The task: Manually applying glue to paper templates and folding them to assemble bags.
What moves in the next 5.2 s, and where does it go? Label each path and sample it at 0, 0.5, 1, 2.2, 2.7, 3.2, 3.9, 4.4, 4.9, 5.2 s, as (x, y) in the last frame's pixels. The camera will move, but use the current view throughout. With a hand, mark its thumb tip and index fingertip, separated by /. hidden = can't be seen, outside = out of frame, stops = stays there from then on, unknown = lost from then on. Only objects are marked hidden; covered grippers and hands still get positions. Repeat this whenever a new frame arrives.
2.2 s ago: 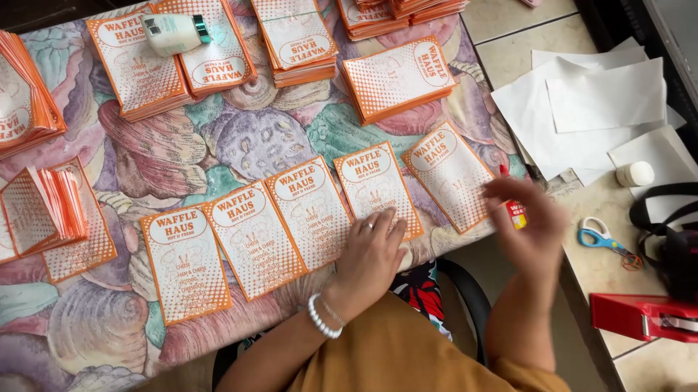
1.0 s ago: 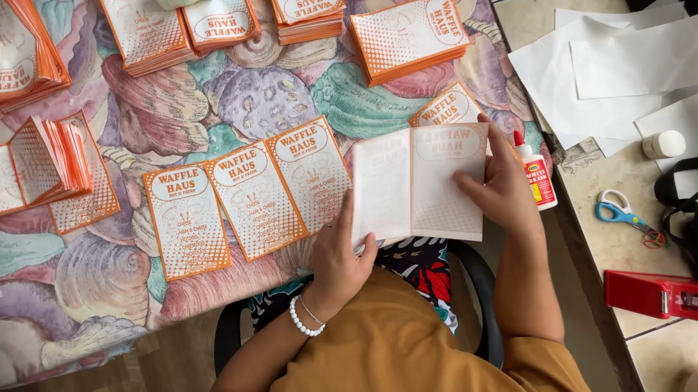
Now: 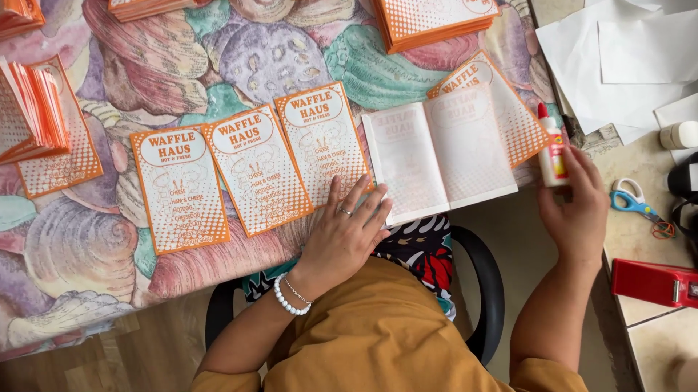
orange and white Waffle Haus paper bag template: (438, 156) (432, 156) (424, 151) (423, 145) (420, 150) (420, 149) (423, 148) (423, 146) (421, 151) (437, 149)
white glue bottle with red tip: (554, 156) (618, 215) (463, 207) (458, 215) (475, 213) (482, 215) (511, 206) (451, 221) (525, 224) (558, 232)
left hand: (389, 232)/(391, 202) (386, 235)/(391, 203) (382, 235)/(389, 213) (376, 233)/(389, 210) (374, 233)/(388, 210) (371, 230)/(388, 210) (373, 230)/(386, 211) (376, 232)/(389, 212) (376, 238)/(393, 216) (415, 167)/(421, 126)
right hand: (545, 180)/(563, 148) (642, 211)/(629, 200) (436, 199)/(449, 197) (429, 197)/(441, 200) (455, 196)/(463, 211) (462, 196)/(467, 212) (490, 188)/(499, 194) (428, 207)/(442, 212) (509, 210)/(514, 217) (556, 223)/(543, 224)

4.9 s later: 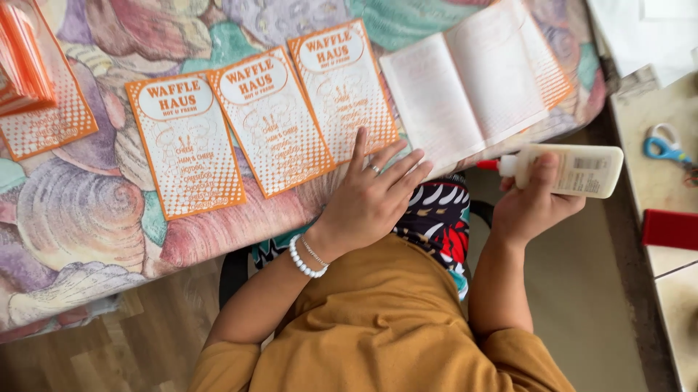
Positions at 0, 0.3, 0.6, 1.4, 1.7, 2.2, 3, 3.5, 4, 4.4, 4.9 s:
orange and white Waffle Haus paper bag template: (462, 89) (478, 88) (461, 84) (452, 94) (445, 95) (421, 88) (404, 80) (403, 82) (402, 85) (405, 84) (409, 84)
white glue bottle with red tip: (567, 170) (594, 181) (583, 200) (574, 202) (565, 196) (582, 185) (505, 164) (470, 162) (465, 159) stops
left hand: (410, 191)/(430, 165) (452, 111)/(461, 62) (453, 57)/outside (398, 73)/(393, 75) (372, 98)/(395, 19) (394, 142)/(411, 113) (397, 167)/(406, 135) (395, 171)/(406, 136) (404, 167)/(400, 161) (380, 164)/(386, 169) (384, 167)/(378, 170)
right hand: (551, 155)/(552, 165) (594, 171)/(576, 175) (582, 191)/(565, 191) (572, 191)/(562, 195) (560, 187)/(552, 191) (566, 175)/(571, 177) (484, 153)/(521, 148) (441, 163)/(450, 149) (434, 165)/(442, 159) (432, 170)/(437, 154) (430, 169)/(437, 154)

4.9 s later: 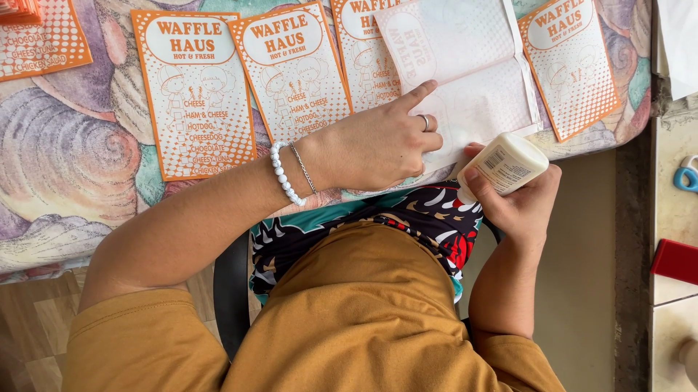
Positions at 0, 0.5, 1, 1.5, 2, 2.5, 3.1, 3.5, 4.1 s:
white glue bottle with red tip: (504, 168) (529, 170) (513, 167) (520, 170) (546, 166) (538, 177) (560, 169) (575, 165) (572, 171)
left hand: (417, 163)/(408, 165) (410, 167)/(395, 169) (414, 167)/(404, 163) (412, 169)/(405, 166) (410, 168)/(405, 169) (409, 168)/(404, 166) (407, 169)/(395, 167) (402, 172)/(395, 170) (405, 174)/(426, 165)
right hand: (466, 173)/(475, 158) (514, 161)/(543, 155) (494, 151)/(511, 158) (503, 151)/(514, 160) (536, 151)/(566, 160) (526, 162)/(570, 172) (550, 156)/(581, 173) (568, 149)/(595, 158) (567, 156)/(594, 177)

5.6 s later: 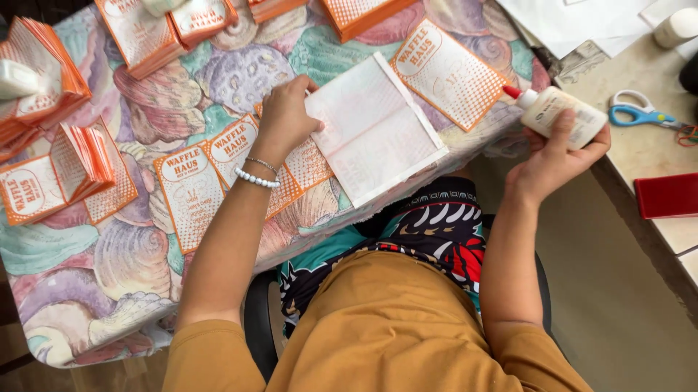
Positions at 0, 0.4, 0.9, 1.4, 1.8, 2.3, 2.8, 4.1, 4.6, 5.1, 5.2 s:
orange and white Waffle Haus paper bag template: (373, 131) (392, 161) (402, 181) (421, 197) (409, 224) (399, 232) (403, 235) (402, 235) (389, 231) (384, 245) (386, 245)
white glue bottle with red tip: (561, 117) (541, 105) (529, 108) stops
left hand: (322, 128)/(314, 96) (352, 164)/(350, 157) (399, 222)/(404, 223) (418, 293)/(402, 225) (390, 204)/(386, 190) (375, 215)/(375, 204) (381, 218)/(380, 212) (375, 221)/(377, 216) (382, 228)/(380, 229) (371, 235)/(370, 237) (374, 236)/(373, 238)
right hand: (573, 113)/(594, 119) (553, 105)/(577, 101) (491, 182)/(529, 156) (445, 191)/(495, 149) (434, 217)/(477, 165) (422, 221)/(474, 164) (444, 215)/(503, 170) (442, 217)/(494, 170) (386, 236)/(390, 210) (400, 228)/(406, 230) (401, 226)/(408, 228)

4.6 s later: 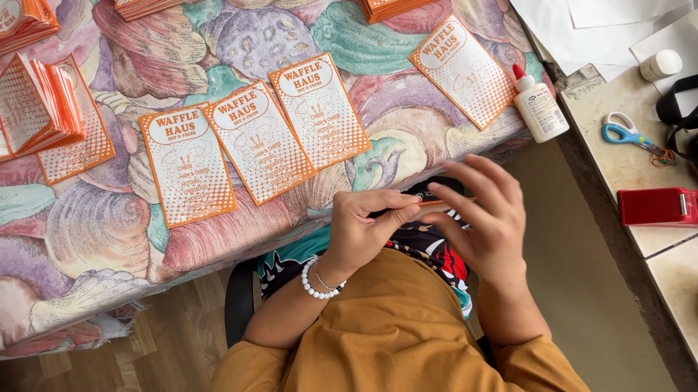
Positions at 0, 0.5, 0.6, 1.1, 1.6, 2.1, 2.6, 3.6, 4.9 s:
orange and white Waffle Haus paper bag template: (425, 207) (418, 222) (419, 222) (419, 224) (424, 205) (425, 202) (432, 207) (422, 169) (418, 167)
left hand: (418, 204)/(417, 205) (405, 211)/(405, 212) (407, 212)/(408, 213) (404, 215)/(405, 214) (378, 197)/(374, 191) (373, 191)/(371, 190) (370, 193)/(372, 189) (382, 176)/(391, 157) (399, 208)/(387, 158)
right hand: (420, 213)/(430, 186) (434, 206)/(437, 209) (435, 204)/(441, 207) (456, 204)/(502, 149) (454, 205)/(491, 130) (467, 195)/(496, 143) (492, 188)/(534, 152) (459, 131)/(481, 98) (485, 191)/(500, 184)

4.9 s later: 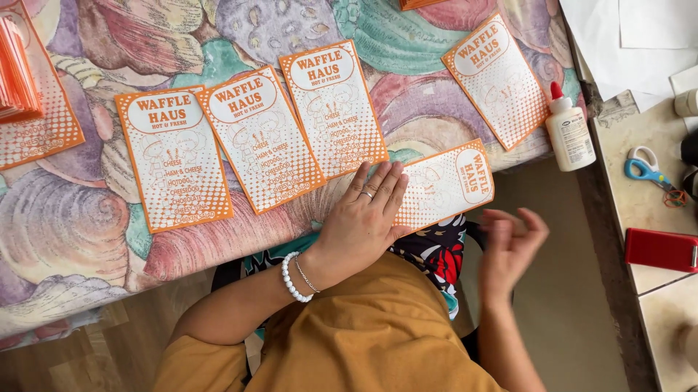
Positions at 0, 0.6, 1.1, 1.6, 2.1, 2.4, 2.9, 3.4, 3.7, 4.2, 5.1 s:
orange and white Waffle Haus paper bag template: (436, 186) (508, 77) (506, 69) stops
orange and white Waffle Haus paper bag template: (333, 109) (339, 104) (364, 115) (426, 145) (411, 145) (415, 146) (414, 150) (416, 147) (415, 143) (408, 125) (401, 121)
white glue bottle with red tip: (569, 135) (569, 135) (569, 135) (569, 135) (569, 135) (569, 135) (570, 140) (640, 184) (656, 191) (622, 184) (441, 192)
left hand: (413, 230)/(407, 176) (373, 169)/(370, 151) (392, 169)/(393, 168) (391, 186)/(393, 157) (385, 217)/(363, 189) (374, 232)/(371, 202) (338, 221)/(375, 194) (362, 223)/(370, 202) (365, 227)/(371, 198) (364, 232)/(373, 192) (351, 231)/(364, 202)
right hand: (504, 221)/(520, 215) (543, 74)/outside (464, 143)/(496, 95) (414, 213)/(418, 198) (409, 217)/(421, 185) (434, 198)/(445, 169) (558, 173)/(590, 131) (652, 208)/(626, 205) (668, 193)/(657, 185) (625, 178)/(617, 177) (419, 190)/(434, 178)

